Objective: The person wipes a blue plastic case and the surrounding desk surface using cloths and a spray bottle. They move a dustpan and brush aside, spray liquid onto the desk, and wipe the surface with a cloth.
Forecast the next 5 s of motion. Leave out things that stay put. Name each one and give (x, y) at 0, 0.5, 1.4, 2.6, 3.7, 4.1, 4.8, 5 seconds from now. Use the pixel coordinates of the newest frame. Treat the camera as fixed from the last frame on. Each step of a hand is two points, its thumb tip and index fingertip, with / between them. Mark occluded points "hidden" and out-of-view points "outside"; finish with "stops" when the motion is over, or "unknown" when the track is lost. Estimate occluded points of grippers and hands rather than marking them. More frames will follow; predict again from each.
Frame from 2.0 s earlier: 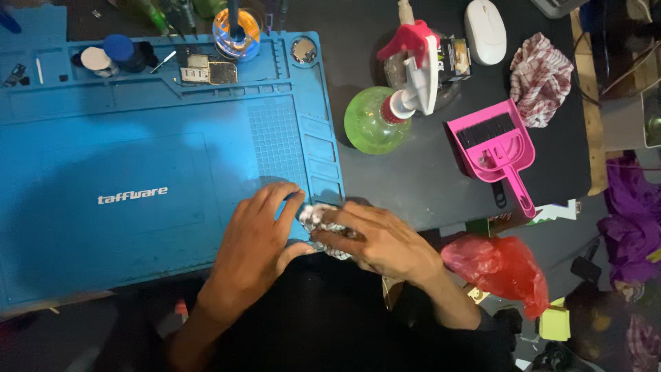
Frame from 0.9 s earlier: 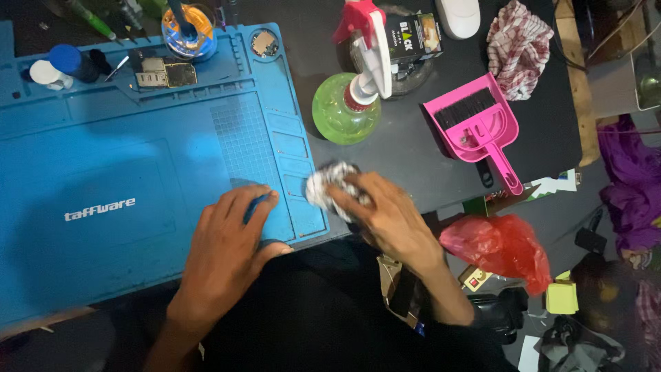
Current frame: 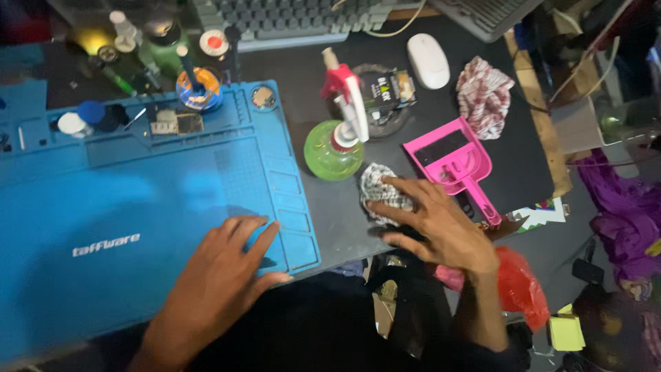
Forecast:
black-and-white checked cloth: (383, 193) (399, 205) stops
red-and-white checked cloth: (484, 96) (484, 96) (484, 96) (484, 96) (484, 96) (490, 85) (488, 84) (512, 90)
round black ashtray with cigarette pack: (380, 99) (380, 99) outside (54, 189) (45, 214) stops
left hand: (284, 281)/(280, 224) (293, 110)/(303, 105) outside outside (258, 268)/(235, 195) (396, 272)/(380, 203) (398, 237)/(400, 193) (399, 237)/(399, 191)
right hand: (389, 234)/(375, 205) (417, 105)/(428, 69) (411, 74)/outside (43, 268)/outside (406, 148)/(395, 102) (482, 101)/(517, 62) (489, 100)/(509, 54) (448, 71)/(478, 16)

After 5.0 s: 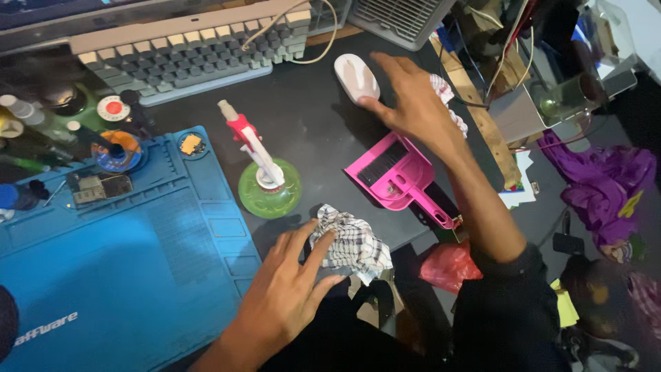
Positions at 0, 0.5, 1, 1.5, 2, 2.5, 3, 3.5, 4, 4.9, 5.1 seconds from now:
red-and-white checked cloth: (446, 100) (446, 100) (446, 100) (430, 103) (292, 316) (219, 275) (209, 260) (192, 250) (181, 260) (206, 254) (195, 199)
white computer mouse: (356, 79) (352, 65) (358, 56) stops
left hand: (338, 281)/(330, 235) (244, 316)/(228, 271) (225, 332)/(193, 287) (231, 338)/(202, 287) outside/(208, 302) (104, 363)/(105, 337) (159, 336)/(111, 279) (121, 321)/(114, 312) (21, 351)/(2, 350) (37, 349)/outside outside
right hand: (363, 104)/(376, 51) (341, 84)/(347, 28) (329, 184)/(325, 138) (424, 101)/(419, 78) (265, 316)/(269, 308) (251, 257)/(238, 236) (177, 285)/(150, 253) (161, 292)/(161, 236) (222, 262)/(225, 225) (185, 267)/(189, 221) (187, 245)/(144, 217)

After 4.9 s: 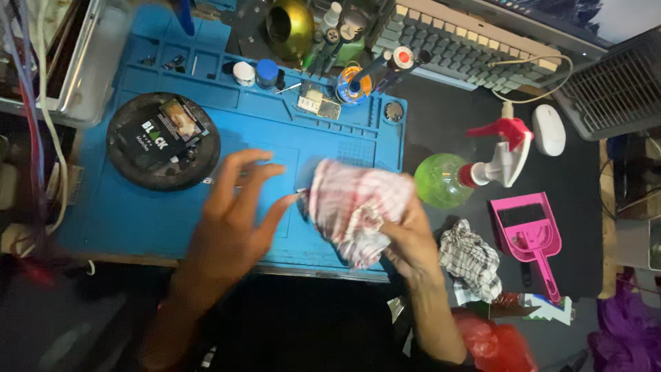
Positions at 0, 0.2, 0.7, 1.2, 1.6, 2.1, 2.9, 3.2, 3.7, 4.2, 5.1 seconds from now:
red-and-white checked cloth: (356, 210) (388, 165) (313, 179) (382, 186) (310, 162) (217, 190) (369, 152) (244, 191) (353, 243) (364, 182) (418, 223)
round black ashtray with cigarette pack: (163, 142) (163, 142) (192, 147) (195, 148) (190, 136) (194, 90) (180, 126) (186, 110) (199, 168) (188, 167) (180, 158)
left hand: (289, 205)/(276, 172) (223, 201)/(173, 148) (232, 193)/(158, 103) (229, 183)/(149, 108) (227, 166)/(138, 96) (228, 133)/(131, 39) (221, 165)/(127, 88) (222, 154)/(117, 68) (239, 196)/(177, 127) (233, 202)/(166, 140) (232, 207)/(170, 139)
right hand: (374, 213)/(391, 181) (394, 199)/(407, 163) (300, 231)/(281, 172) (408, 194)/(395, 182) (287, 190)/(283, 139) (185, 243)/(172, 220) (388, 155)/(375, 140) (200, 258)/(191, 233) (386, 281)/(353, 273) (361, 236)/(336, 189) (458, 231)/(445, 213)

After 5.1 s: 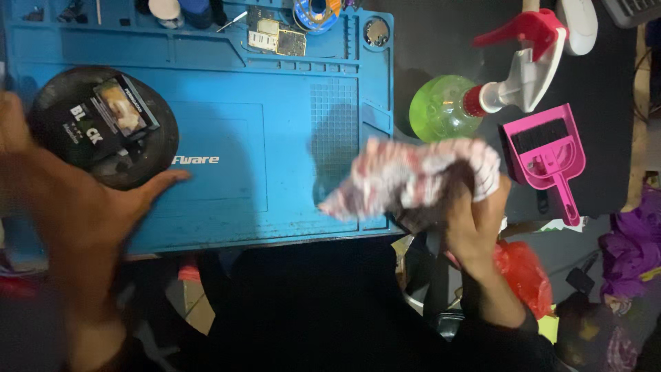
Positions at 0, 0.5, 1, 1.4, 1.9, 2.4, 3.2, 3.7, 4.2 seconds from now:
red-and-white checked cloth: (408, 178) (341, 155) (389, 128) (318, 121) (335, 179) (355, 112) (358, 166) (358, 187) (342, 87)
left hand: (174, 178)/(28, 111) (262, 206)/(250, 155) (288, 195)/(286, 144) (296, 194)/(292, 134) (303, 216)/(321, 158) (299, 199)/(297, 146) (306, 209)/(344, 169) (341, 218)/(340, 204) (259, 184)/(243, 146)
right hand: (457, 181)/(443, 160) (353, 210)/(318, 173) (425, 140)/(422, 114) (347, 174)/(316, 139) (376, 224)/(341, 195) (335, 178)/(327, 138) (367, 221)/(337, 188) (405, 195)/(381, 157) (355, 150)/(362, 70)

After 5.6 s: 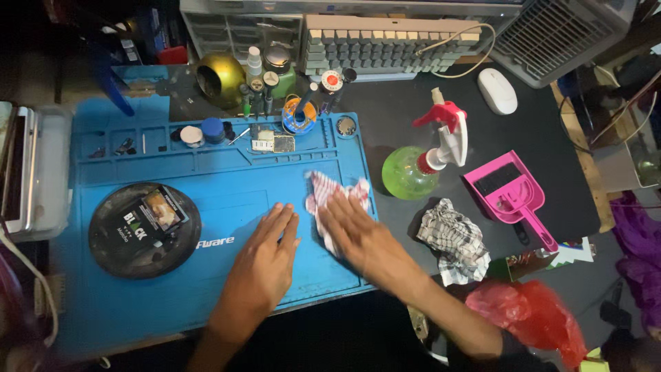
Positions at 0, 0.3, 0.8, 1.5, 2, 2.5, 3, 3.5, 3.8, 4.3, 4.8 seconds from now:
red-and-white checked cloth: (337, 207) (343, 256) (331, 197) (315, 296) (332, 255) (305, 254) (320, 234) (312, 228) stops
pink dustpan with brush: (505, 190) (505, 190) (505, 190) (505, 190) (505, 190) (505, 190) (520, 203) (398, 240) (290, 215) (217, 226) (227, 221)
left hand: (299, 244)/(293, 215) (300, 242)/(294, 217) (279, 247)/(292, 212) (299, 249)/(290, 223) (347, 265)/(340, 222) (309, 249)/(311, 229) (344, 238)/(339, 199) (379, 278)/(366, 227) (260, 235)/(235, 197) (152, 221)/(149, 194) (175, 210)/(169, 183)
right hand: (345, 239)/(324, 205) (358, 284)/(332, 259) (342, 217)/(319, 183) (335, 320)/(316, 306) (350, 253)/(359, 231) (531, 238)/(552, 219) (543, 241)/(559, 235) (452, 278)/(460, 252) (333, 266)/(340, 234) (246, 327)/(246, 259) (258, 312)/(254, 256)

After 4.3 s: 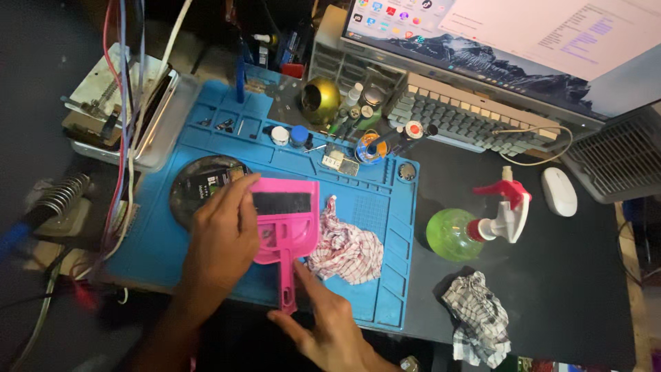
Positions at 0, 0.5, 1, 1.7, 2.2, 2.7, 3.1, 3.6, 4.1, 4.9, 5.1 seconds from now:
black-and-white checked cloth: (476, 316) (476, 316) (476, 316) (476, 316) (489, 325) (482, 316) (440, 266) (432, 258) stops
pink dustpan with brush: (283, 221) (290, 220) (315, 218) stops
green spray bottle with red trigger: (467, 231) (467, 231) (467, 231) (467, 231) (467, 231) (493, 254) outside outside (573, 366) outside outside
left hand: (246, 196)/(252, 175) (259, 194)/(263, 172) (298, 199)/(293, 165) (387, 322)/(395, 275) (488, 368)/(522, 343) (463, 325)/(498, 314) (443, 276)/(457, 258) (436, 269)/(446, 248) (441, 271)/(451, 251) (440, 273)/(453, 252) (441, 272)/(456, 251)
right hand: (274, 318)/(296, 258) (286, 311)/(301, 259) (296, 305)/(315, 262) (483, 328)/(481, 310) (499, 281)/(537, 207) (499, 242)/(521, 207) (578, 345)/(554, 300) (550, 337)/(532, 332) (600, 333)/(574, 288) (619, 349)/(596, 330) (633, 358)/(606, 331)

